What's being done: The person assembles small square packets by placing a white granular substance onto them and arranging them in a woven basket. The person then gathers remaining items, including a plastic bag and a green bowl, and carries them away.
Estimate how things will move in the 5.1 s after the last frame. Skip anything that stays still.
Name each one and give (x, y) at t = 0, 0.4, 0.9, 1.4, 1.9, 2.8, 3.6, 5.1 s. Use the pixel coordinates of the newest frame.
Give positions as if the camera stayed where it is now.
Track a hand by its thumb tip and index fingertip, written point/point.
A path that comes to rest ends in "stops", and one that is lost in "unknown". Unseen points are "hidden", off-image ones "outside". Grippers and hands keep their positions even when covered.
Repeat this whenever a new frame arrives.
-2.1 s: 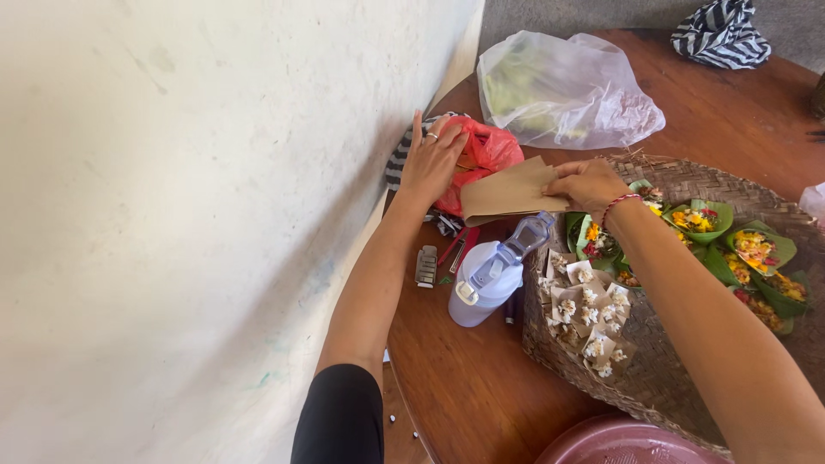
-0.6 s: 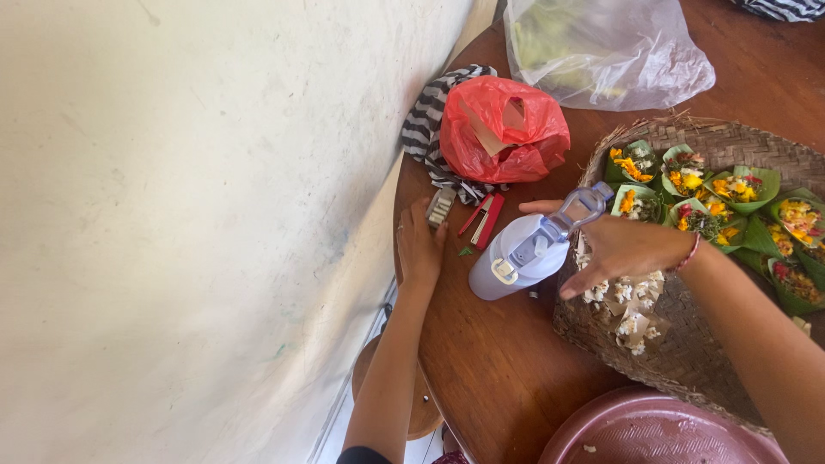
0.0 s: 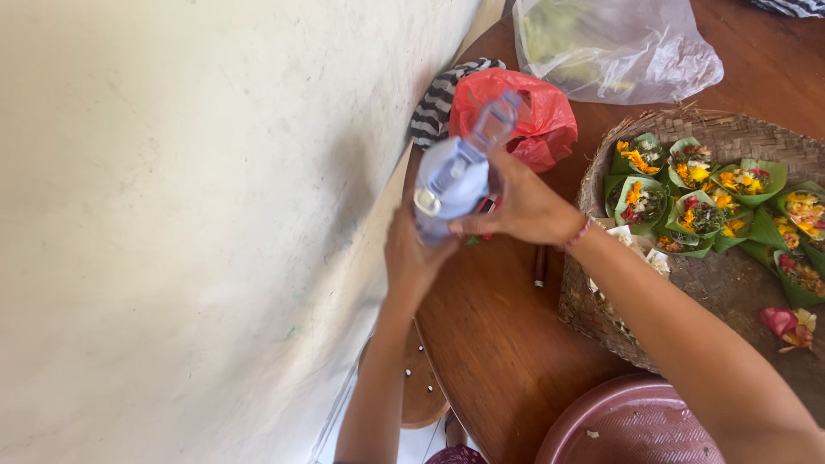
lavender water bottle: (451, 180) (437, 142) (431, 138) (450, 132) stops
knife with dark red handle: (540, 262) (540, 262) (540, 262) (555, 210) (519, 194) (539, 181) (485, 214) (551, 216)
left hand: (460, 236)/(419, 188) (445, 181)/(408, 138) (454, 178)/(403, 152) (542, 239)/(533, 229) (553, 231)/(548, 209) (522, 167)/(522, 172) (523, 167)/(522, 171) outside
right hand: (458, 232)/(464, 141) (480, 256)/(463, 246) (470, 254)/(467, 241) (475, 284)/(478, 256) (486, 300)/(478, 276) (498, 300)/(492, 288) (478, 303)/(480, 293) (663, 455)/(664, 435)

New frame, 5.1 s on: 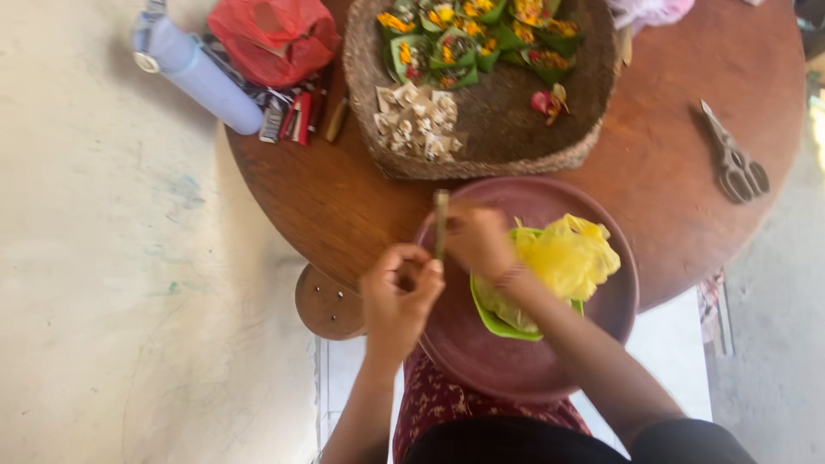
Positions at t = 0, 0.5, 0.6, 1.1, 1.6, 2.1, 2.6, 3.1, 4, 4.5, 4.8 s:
small rolled green leaf: (441, 224) (522, 276) (517, 274) (523, 265) (532, 278) stops
brown-handled scissors: (732, 157) (732, 157) (732, 157) (721, 135) (598, 113) (313, 152) (322, 136) (326, 133) (332, 141) stops
woven basket of offerings: (480, 71) (480, 71) (480, 71) (480, 71) (480, 71) (480, 71) (480, 71) (480, 71) (487, 58) (487, 56) (481, 50)
yellow plastic bag: (557, 267) (540, 275) (541, 272) (546, 277) stops
left hand: (438, 268)/(434, 264) (537, 309)/(518, 308) (542, 306)/(522, 302) (554, 293)/(558, 277) (555, 247)/(540, 221) (302, 170)/(297, 161) (303, 139)/(301, 132) (304, 146)/(298, 133) (424, 144)/(379, 140) (425, 136)/(378, 134) (440, 194)/(403, 180)
right hand: (442, 235)/(438, 221) (549, 284)/(547, 276) (562, 285)/(554, 272) (708, 156)/(773, 120) (590, 170)/(606, 142) (430, 215)/(426, 174) (588, 198)/(588, 169) (694, 210)/(698, 196) (574, 133)/(604, 114) (570, 128)/(600, 111) (615, 181)/(623, 162)

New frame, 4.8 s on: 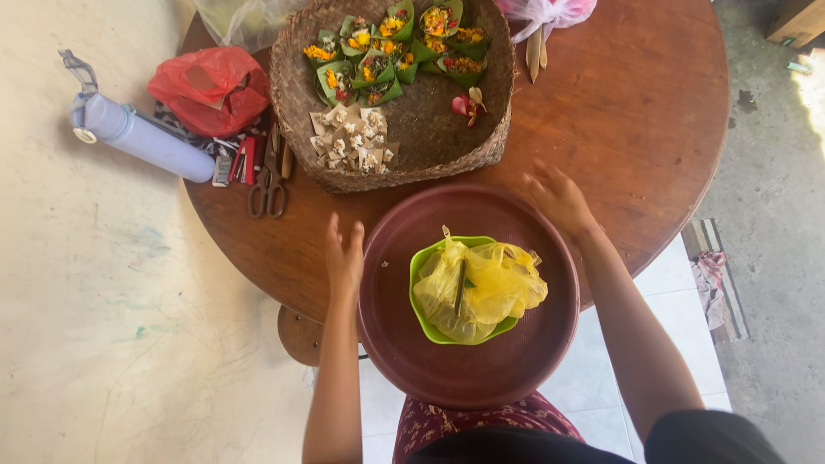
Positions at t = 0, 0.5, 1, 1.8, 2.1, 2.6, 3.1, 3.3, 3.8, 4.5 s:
small rolled green leaf: (460, 287) (461, 289) (524, 317) outside hidden hidden hidden hidden (812, 331) outside
round maroon tray: (468, 295) (467, 301) (518, 332) outside outside outside outside outside outside outside
green bowl: (464, 290) (467, 293) (527, 322) outside outside outside outside outside outside outside
yellow plastic bag: (477, 286) (479, 289) (543, 320) outside outside outside outside outside outside outside
left hand: (361, 222)/(332, 214) (371, 325)/(357, 319) (404, 324)/(391, 313) (709, 306)/(726, 258) (755, 255)/(791, 210) (734, 312)/(728, 316) (749, 320)/(740, 304) (771, 334)/(762, 312) (791, 342)/(776, 317) outside
right hand: (528, 182)/(537, 162) (569, 276)/(578, 271) (636, 322)/(647, 316) outside outside outside outside outside outside outside

